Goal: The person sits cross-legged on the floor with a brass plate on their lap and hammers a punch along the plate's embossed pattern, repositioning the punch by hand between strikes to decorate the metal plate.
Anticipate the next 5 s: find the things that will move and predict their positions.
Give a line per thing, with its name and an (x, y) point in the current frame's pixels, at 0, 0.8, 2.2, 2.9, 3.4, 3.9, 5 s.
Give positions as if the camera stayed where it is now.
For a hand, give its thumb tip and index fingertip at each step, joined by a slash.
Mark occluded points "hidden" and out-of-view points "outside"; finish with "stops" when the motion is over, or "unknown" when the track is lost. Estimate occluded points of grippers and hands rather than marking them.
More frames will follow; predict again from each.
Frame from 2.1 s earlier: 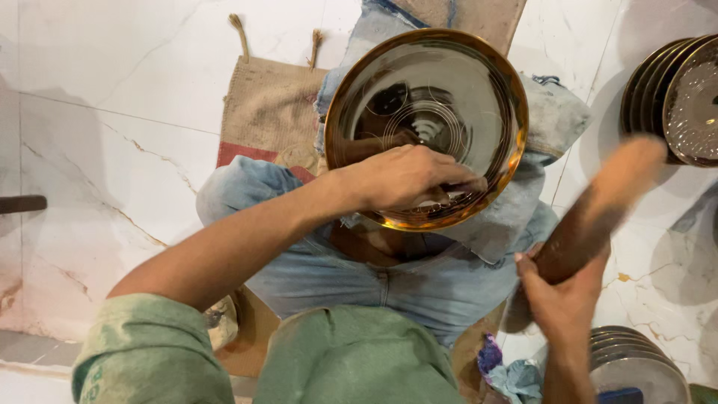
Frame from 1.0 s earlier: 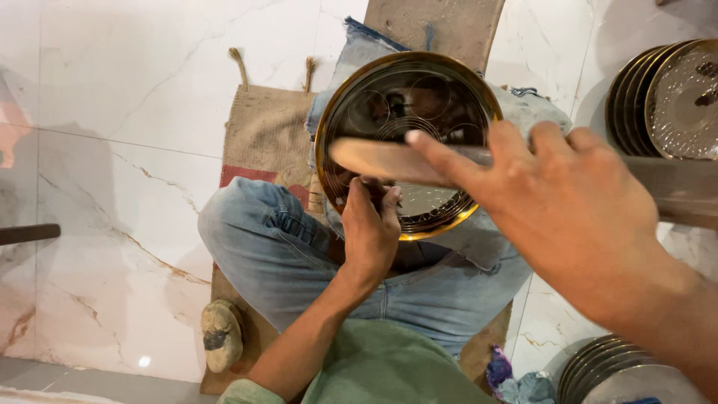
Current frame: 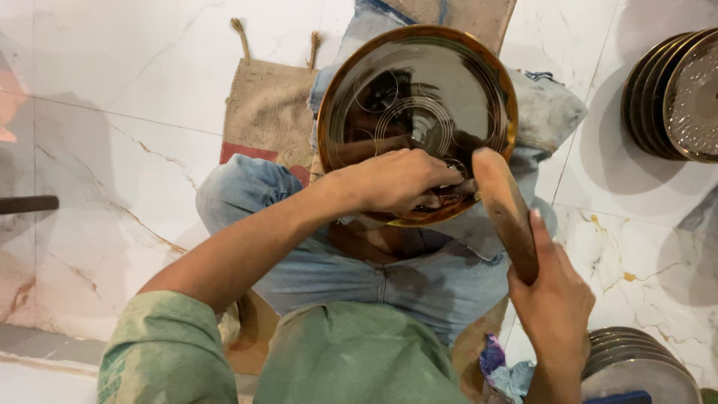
wooden mallet stick: (522, 247) (549, 222) (552, 150) (552, 218) (592, 253) (574, 173) (539, 150)
small metal punch: (451, 189) (452, 171) (398, 163) (446, 168) (467, 179) (445, 149) (383, 166)
left hand: (438, 205)/(458, 186) (439, 182)/(473, 161) (415, 164)/(402, 157) (443, 185)/(456, 158) (449, 187)/(487, 170) (443, 165)/(464, 133) (404, 160)/(389, 154)
right hand: (509, 262)/(551, 220) (528, 242)/(576, 191) (553, 176)/(483, 102) (541, 225)/(578, 180) (519, 257)/(610, 243) (540, 204)/(592, 140) (504, 150)/(407, 92)

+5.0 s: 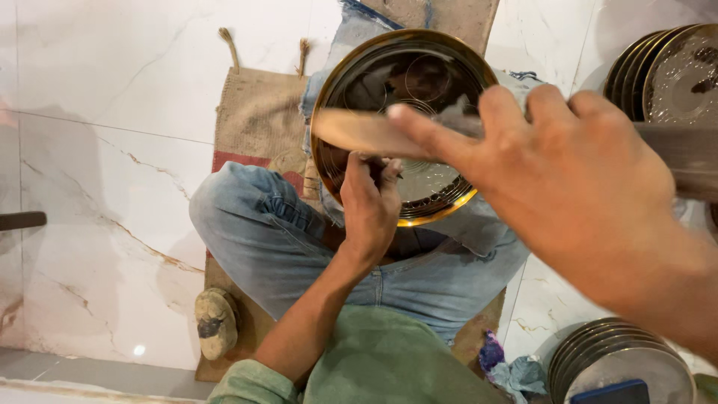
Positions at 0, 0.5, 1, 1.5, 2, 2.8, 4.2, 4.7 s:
wooden mallet stick: (527, 146) (554, 144) (516, 189) (550, 165) (534, 217) (557, 181) (573, 199) (516, 255)
small metal punch: (376, 168) (402, 152) (342, 132) (342, 168) (368, 154) (413, 155) (445, 177) (428, 168)
left hand: (396, 162)/(381, 156) (414, 160)/(403, 145) (374, 125)/(364, 117) (368, 161)/(353, 149) (396, 151)/(379, 137) (423, 174)/(418, 134) (434, 196)/(454, 169) (431, 181)/(452, 156)
right hand: (493, 147)/(397, 94) (548, 177)/(496, 98) (495, 206)/(529, 134) (492, 181)/(573, 150) (494, 245)/(536, 225) (508, 221)/(584, 164) (538, 230)/(594, 177) (496, 275)/(538, 230)

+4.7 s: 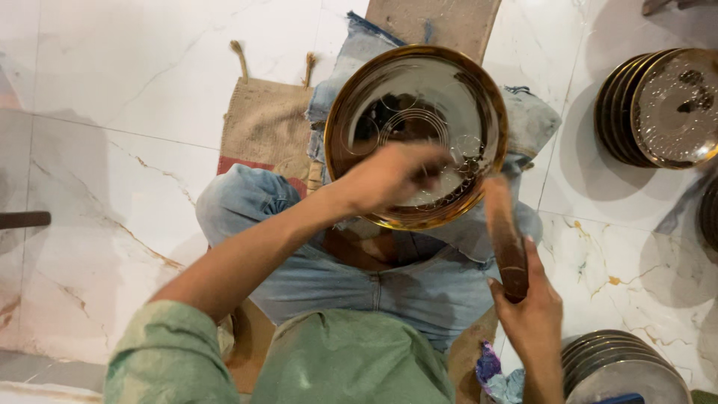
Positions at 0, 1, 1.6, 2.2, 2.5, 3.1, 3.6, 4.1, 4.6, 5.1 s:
wooden mallet stick: (512, 264) (615, 216) (516, 241) (546, 159) (543, 187) (562, 192) (532, 252) (551, 147) (564, 145) (560, 178)
small metal punch: (426, 176) (467, 158) (469, 189) (404, 153) (396, 158) (447, 155) (464, 196) (419, 151) (424, 156) (442, 163)
left hand: (429, 189)/(450, 165) (456, 177)/(488, 148) (454, 187)/(479, 185) (418, 164)/(410, 139) (414, 158)/(395, 148) (444, 174)/(457, 147) (442, 201)/(481, 198) (422, 170)/(425, 140) (429, 176)/(429, 141) (439, 181)/(454, 150)
right hand: (492, 283)/(532, 240) (547, 226)/(613, 201) (500, 258)/(543, 229) (546, 182)/(492, 111) (543, 194)/(485, 133) (551, 206)/(611, 155) (491, 257)/(553, 239) (541, 175)/(559, 90) (498, 173)/(571, 104) (536, 206)/(584, 146)

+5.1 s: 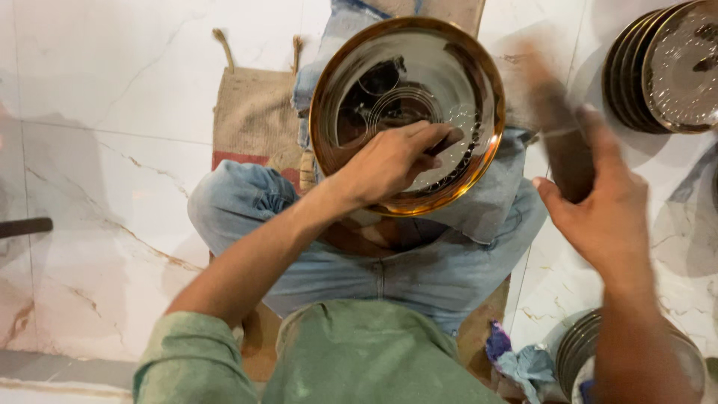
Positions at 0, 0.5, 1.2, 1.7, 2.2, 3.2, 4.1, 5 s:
wooden mallet stick: (567, 151) (527, 236) (540, 154) (572, 120) (583, 192) (546, 160) (586, 139) (522, 266)
small metal punch: (441, 144) (462, 181) (393, 154) (429, 143) (456, 163) (409, 154) (437, 152) (458, 201)
left hand: (438, 162)/(453, 129) (440, 189)/(471, 182) (407, 161)/(391, 145) (433, 162)/(435, 126) (442, 181)/(470, 149) (416, 172)/(410, 146) (434, 174)/(446, 138) (438, 212)/(474, 202)
right hand: (541, 183)/(591, 115) (492, 254)/(549, 230) (542, 162)/(468, 92) (513, 174)/(584, 129) (523, 222)/(575, 178) (544, 181)/(504, 109) (551, 183)/(641, 113) (482, 276)/(537, 259)

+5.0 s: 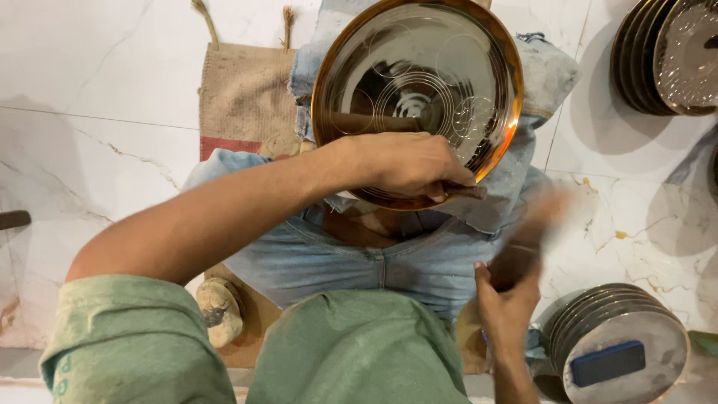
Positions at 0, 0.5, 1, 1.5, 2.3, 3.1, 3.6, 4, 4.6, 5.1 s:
wooden mallet stick: (522, 252) (554, 132) (553, 163) (534, 156) (554, 146) (542, 235) (542, 144) (494, 124) (562, 122) (528, 236)
small metal punch: (462, 191) (412, 144) (366, 163) (349, 99) (399, 141) (435, 136) (413, 139) (367, 153) (429, 147) (442, 154)
left hand: (441, 202)/(479, 192) (416, 163)/(423, 129) (385, 165)/(370, 157) (379, 107)/(362, 94) (413, 156)/(405, 123) (443, 157)/(454, 120) (398, 165)/(418, 125) (388, 159)/(370, 141) (424, 170)/(436, 139) (433, 175)/(462, 143)
right hand: (482, 263)/(537, 246) (549, 185)/(551, 103) (523, 163)/(445, 99) (488, 183)/(555, 148) (524, 157)/(533, 76) (497, 242)/(560, 214) (540, 177)/(545, 107) (508, 154)/(442, 78) (532, 172)/(563, 104) (488, 247)/(550, 222)

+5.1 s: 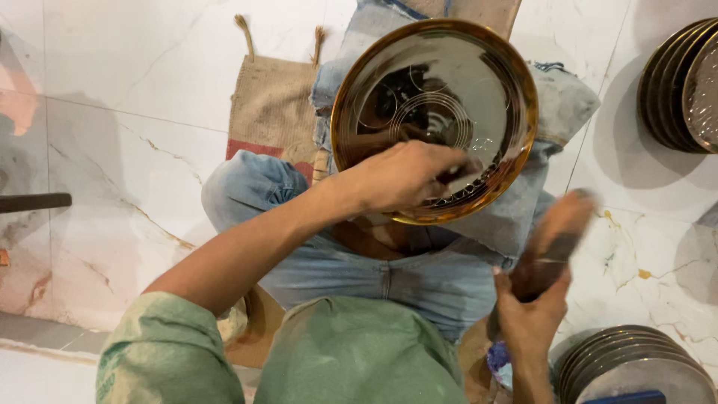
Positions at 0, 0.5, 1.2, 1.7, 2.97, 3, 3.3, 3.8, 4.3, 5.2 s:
wooden mallet stick: (541, 264) (565, 190) (543, 141) (558, 200) (519, 143) (540, 164) (533, 135) (556, 155) (535, 251) (554, 176)
small metal punch: (454, 173) (447, 171) (410, 162) (434, 168) (381, 170) (380, 175) (392, 164) (416, 162) (458, 198) (409, 162)
left hand: (444, 192)/(475, 163) (433, 192)/(455, 163) (416, 178)/(419, 146) (426, 190)/(443, 162) (401, 178)/(384, 163) (399, 179)/(382, 165) (411, 177)/(395, 156) (425, 178)/(421, 151) (450, 215)/(461, 202) (419, 176)/(412, 152)
right hand: (498, 271)/(565, 252) (525, 216)/(574, 165) (528, 181)/(549, 96) (522, 221)/(573, 164) (535, 176)/(455, 104) (539, 176)/(451, 110) (517, 158)/(477, 73) (552, 187)/(527, 109) (524, 259)/(559, 224) (551, 188)/(532, 115)

